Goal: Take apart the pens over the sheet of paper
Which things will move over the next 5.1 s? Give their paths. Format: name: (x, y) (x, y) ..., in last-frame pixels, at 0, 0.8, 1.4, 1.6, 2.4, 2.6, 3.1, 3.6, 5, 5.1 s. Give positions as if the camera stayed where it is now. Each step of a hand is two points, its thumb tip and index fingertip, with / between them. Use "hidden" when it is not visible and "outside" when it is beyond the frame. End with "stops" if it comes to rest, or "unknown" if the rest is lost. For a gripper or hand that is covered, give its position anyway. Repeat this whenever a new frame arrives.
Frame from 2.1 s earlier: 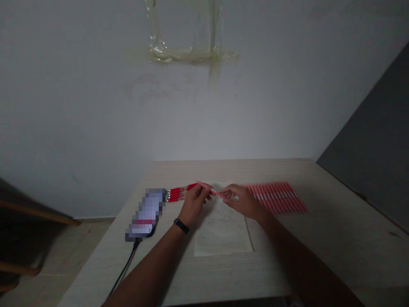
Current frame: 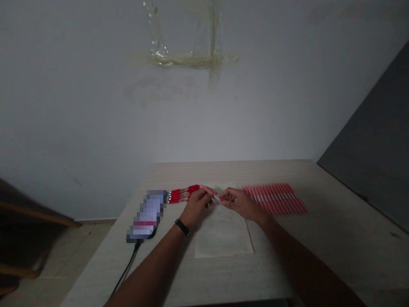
thin pink-red pen refill: (213, 195) (225, 189) (301, 193) (301, 197) stops
left hand: (213, 193)/(216, 195) (219, 206)/(219, 204) (218, 208)/(220, 206) (219, 207)/(220, 206) (219, 207)/(220, 206) (218, 207)/(220, 206) (216, 207)/(218, 205) (211, 206)/(213, 202) (192, 204)/(196, 203) (192, 204)/(196, 203)
right hand: (221, 203)/(220, 201) (230, 196)/(229, 193) (304, 197)/(304, 196) (303, 198)/(304, 198) (305, 200)/(304, 199) (305, 197)/(304, 197) (235, 197)/(234, 199) (226, 200)/(225, 202) stops

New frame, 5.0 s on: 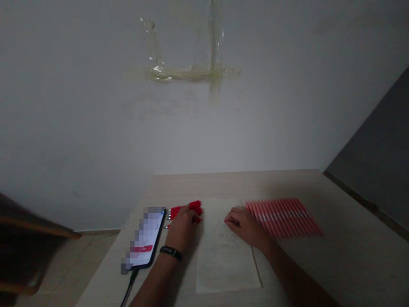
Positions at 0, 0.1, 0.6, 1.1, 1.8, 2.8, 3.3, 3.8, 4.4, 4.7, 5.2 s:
red retractable pen: (183, 223) (183, 222) (191, 217) (200, 216) (214, 228) (217, 217) (218, 222) (219, 224) (218, 222) stops
left hand: (194, 222)/(198, 222) (194, 223)/(198, 222) (202, 217)/(203, 216) (212, 216)/(210, 215) (214, 215)/(211, 211) (219, 219)/(219, 219) (221, 224)/(221, 229) (221, 224)/(220, 233) (220, 222)/(220, 226) (220, 222)/(220, 224) (220, 221)/(220, 222)
right hand: (228, 222)/(228, 225) (228, 221)/(228, 225) (230, 219)/(230, 223) (230, 218)/(229, 221) (229, 219)/(229, 222) (230, 212)/(232, 221) (231, 219)/(234, 227) (229, 220)/(233, 227) (231, 219)/(233, 223) (231, 220)/(231, 218) (232, 218)/(231, 217)

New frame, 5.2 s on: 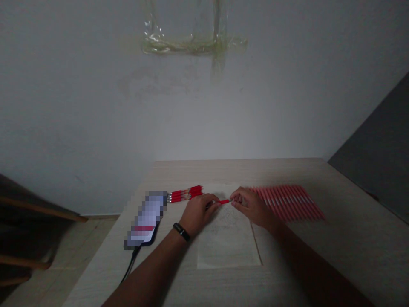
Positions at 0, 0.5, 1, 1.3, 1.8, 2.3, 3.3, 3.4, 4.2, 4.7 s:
right hand: (233, 202)/(232, 201) (234, 201)/(234, 203) (234, 200)/(235, 204) (233, 200)/(235, 205) (231, 201)/(230, 203) (232, 205)/(231, 206) (233, 202)/(232, 202) (235, 201)/(233, 201) (242, 204)/(237, 205) (234, 202)/(234, 204)

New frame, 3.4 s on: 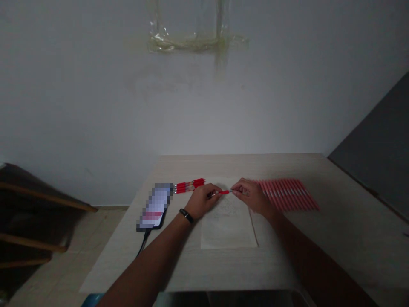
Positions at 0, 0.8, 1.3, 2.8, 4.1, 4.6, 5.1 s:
right hand: (234, 192)/(233, 192) (241, 195)/(236, 196) (234, 193)/(233, 195) (235, 197)/(235, 197) (235, 199)/(234, 196) (232, 197)/(232, 194) (227, 199)/(230, 200)

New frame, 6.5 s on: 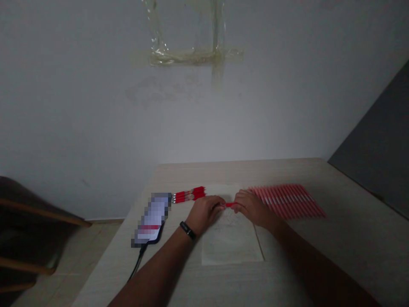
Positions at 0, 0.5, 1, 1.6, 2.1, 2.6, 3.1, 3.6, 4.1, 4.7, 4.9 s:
left hand: (226, 207)/(225, 207) (224, 210)/(225, 212) (225, 212)/(224, 218) (226, 208)/(225, 207) (231, 207)/(230, 214) (230, 205)/(231, 216) (224, 203)/(224, 205) stops
right hand: (231, 207)/(235, 212) (230, 209)/(237, 214) (228, 214)/(236, 213) (230, 207)/(234, 207) (236, 198)/(239, 213) (234, 199)/(237, 212) (236, 198)/(238, 203) (236, 199)/(235, 201) (236, 199)/(236, 201) (235, 198)/(237, 203) (235, 201)/(234, 199)

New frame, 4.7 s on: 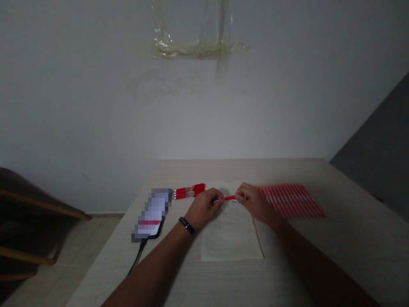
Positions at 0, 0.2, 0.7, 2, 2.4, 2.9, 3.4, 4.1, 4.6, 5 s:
red retractable pen: (220, 200) (220, 200) (220, 199) (213, 196) (212, 193) (211, 192) (212, 194) stops
red pen grip section: hidden hidden (230, 197) (234, 190) (237, 186) (230, 194) (223, 202) stops
left hand: (223, 201)/(223, 201) (223, 201)/(223, 201) (222, 201)/(223, 201) (215, 197)/(218, 198) (212, 193)/(214, 195) (212, 193)/(214, 194) (213, 197)/(214, 197) (214, 200)/(215, 200) stops
right hand: (236, 196)/(238, 201) (236, 199)/(235, 197) (236, 197)/(236, 199) (241, 191)/(240, 190) (243, 188)/(243, 188) (235, 196)/(235, 195) (229, 204)/(228, 202) (230, 204)/(229, 201) (247, 195)/(241, 193) (253, 201)/(240, 192)

